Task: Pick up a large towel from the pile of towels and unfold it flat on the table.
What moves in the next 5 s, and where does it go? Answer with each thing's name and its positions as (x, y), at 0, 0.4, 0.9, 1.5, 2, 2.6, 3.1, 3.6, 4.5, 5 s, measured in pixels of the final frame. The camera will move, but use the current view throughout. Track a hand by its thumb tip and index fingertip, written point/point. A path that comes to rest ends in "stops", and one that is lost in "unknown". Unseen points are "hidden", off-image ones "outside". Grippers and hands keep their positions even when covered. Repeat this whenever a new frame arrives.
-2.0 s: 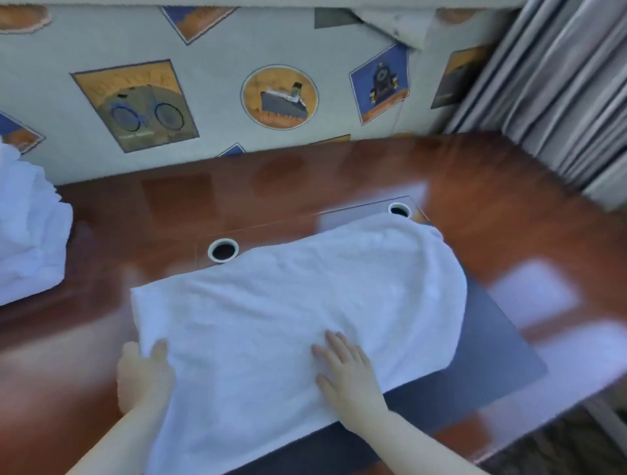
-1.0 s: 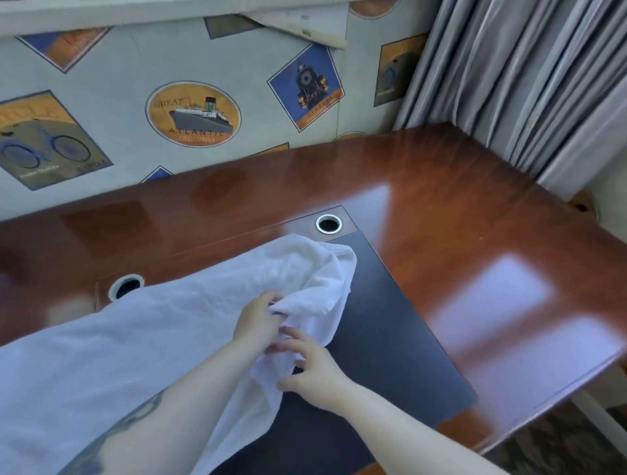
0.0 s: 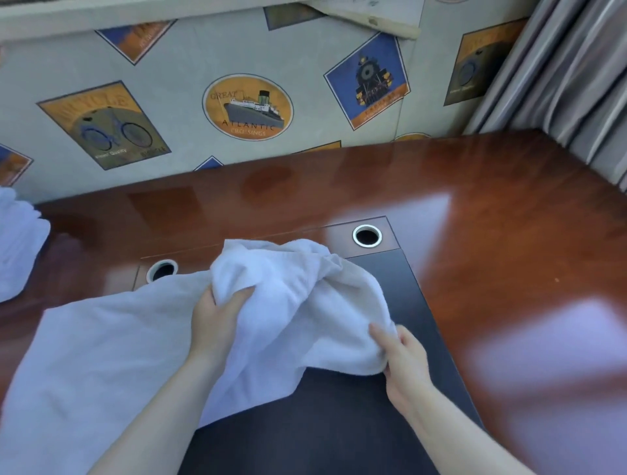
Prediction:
large white towel: (176, 353) (203, 365) (209, 372) (215, 346) (214, 348) (223, 356) (224, 356) (220, 371) (218, 386) (223, 390)
left hand: (248, 281)/(244, 277) (310, 316)/(308, 355) (357, 434)/(338, 442) (315, 313)/(322, 308) (318, 271)/(308, 282) (325, 290)/(329, 297) (301, 330)/(299, 318) (285, 391)/(288, 385) (326, 386)/(322, 401) (332, 375)/(337, 398)
right hand: (370, 332)/(389, 347) (424, 379)/(437, 372) (389, 371)/(381, 370) (342, 388)/(346, 369) (356, 334)/(351, 322) (362, 296)/(357, 282) (385, 266)/(381, 267) (342, 364)/(353, 387) (335, 406)/(336, 406) (362, 399)/(370, 393)

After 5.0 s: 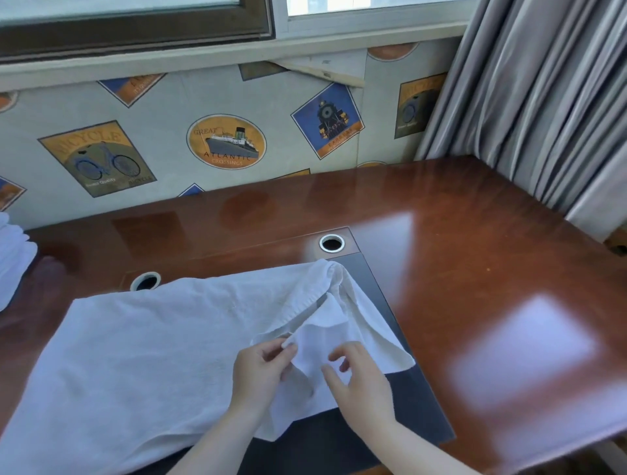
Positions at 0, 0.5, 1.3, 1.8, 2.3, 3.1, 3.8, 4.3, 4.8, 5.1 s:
left hand: (296, 345)/(300, 360) (324, 359)/(331, 360) (323, 349)/(328, 345) (329, 340)/(337, 338) (319, 323)/(335, 319) (317, 363)/(312, 365) (340, 365)/(328, 363) (330, 362)/(313, 371) (317, 356)/(309, 358) (316, 358)/(307, 363)
right hand: (323, 366)/(329, 360) (352, 375)/(363, 384) (398, 349)/(406, 333) (332, 343)/(337, 340) (325, 331)/(341, 329) (354, 272)/(343, 273) (338, 283)/(330, 279) (332, 266)/(334, 272) (338, 263)/(324, 257) (330, 273)/(330, 267)

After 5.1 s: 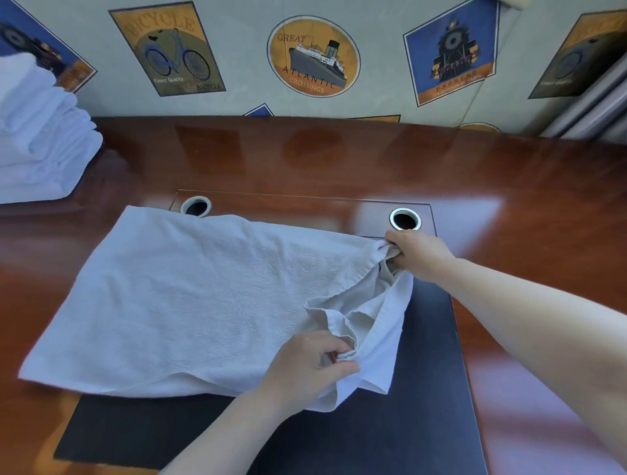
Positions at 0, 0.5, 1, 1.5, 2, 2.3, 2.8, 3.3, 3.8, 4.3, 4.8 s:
large white towel: (235, 302) (226, 305) (230, 268) (155, 203) (126, 201) (45, 153) (90, 100) (62, 194) (54, 249) (79, 243) (93, 188)
left hand: (359, 364)/(348, 366) (325, 345)/(323, 336) (193, 246)/(184, 238) outside outside outside unknown
right hand: (395, 258)/(397, 251) (393, 253)/(389, 250) (436, 117)/(427, 117) outside outside outside unknown

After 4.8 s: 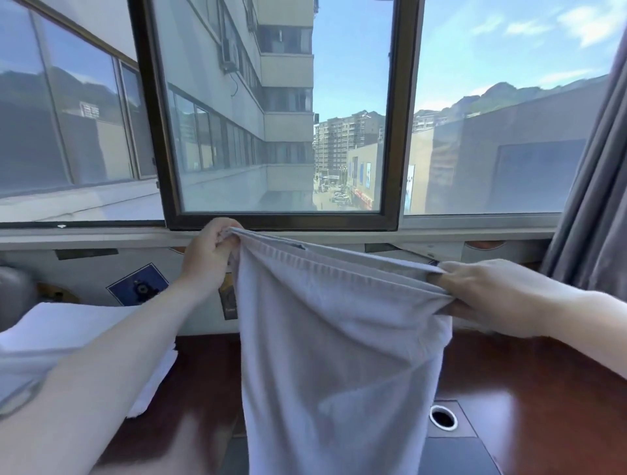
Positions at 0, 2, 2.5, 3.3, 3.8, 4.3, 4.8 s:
large white towel: (338, 397) (381, 284) (290, 308) (361, 322) (381, 314) (380, 302) (364, 334)
left hand: (233, 234)/(243, 231) (267, 97)/(272, 111) (303, 103)/(316, 114) (290, 151)/(294, 162) (271, 149)/(275, 168) (274, 108)/(276, 130) (274, 202)/(283, 186)
right hand: (429, 310)/(430, 296) (447, 89)/(500, 113) (387, 268)/(379, 262) (399, 187)/(426, 202) (455, 148)/(479, 145) (458, 119)/(483, 85) (453, 186)/(465, 171)

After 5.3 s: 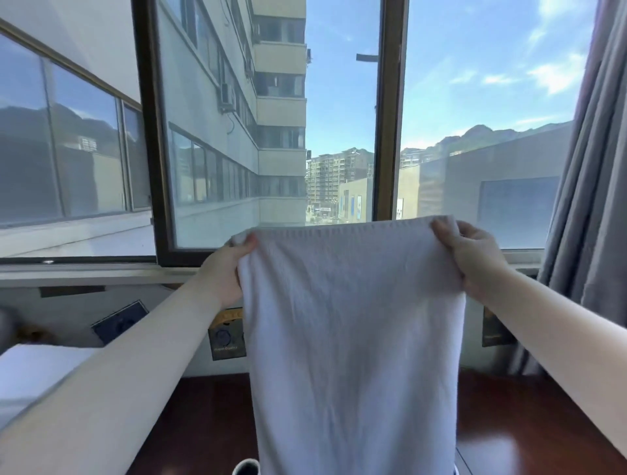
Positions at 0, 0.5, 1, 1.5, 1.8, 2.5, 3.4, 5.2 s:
large white towel: (353, 377) (336, 396) (184, 406) (146, 474) outside outside outside hidden
left hand: (260, 237)/(267, 236) (231, 252)/(234, 255) (48, 233)/(42, 241) (170, 416)/(167, 406) outside outside outside unknown
right hand: (430, 221)/(429, 226) (412, 238)/(406, 240) (262, 213)/(276, 227) (272, 308)/(271, 311) (356, 449)/(354, 451) outside outside unknown

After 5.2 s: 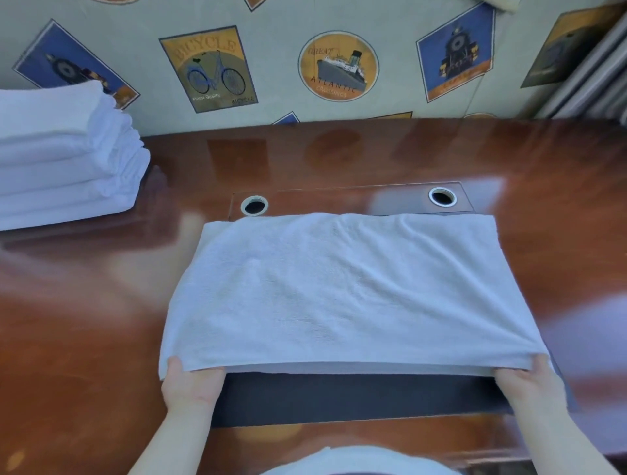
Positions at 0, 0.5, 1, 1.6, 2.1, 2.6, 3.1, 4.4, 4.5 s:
large white towel: hidden hidden (359, 294) (330, 282) (324, 281) (326, 288) (323, 276) (313, 268) (320, 273)

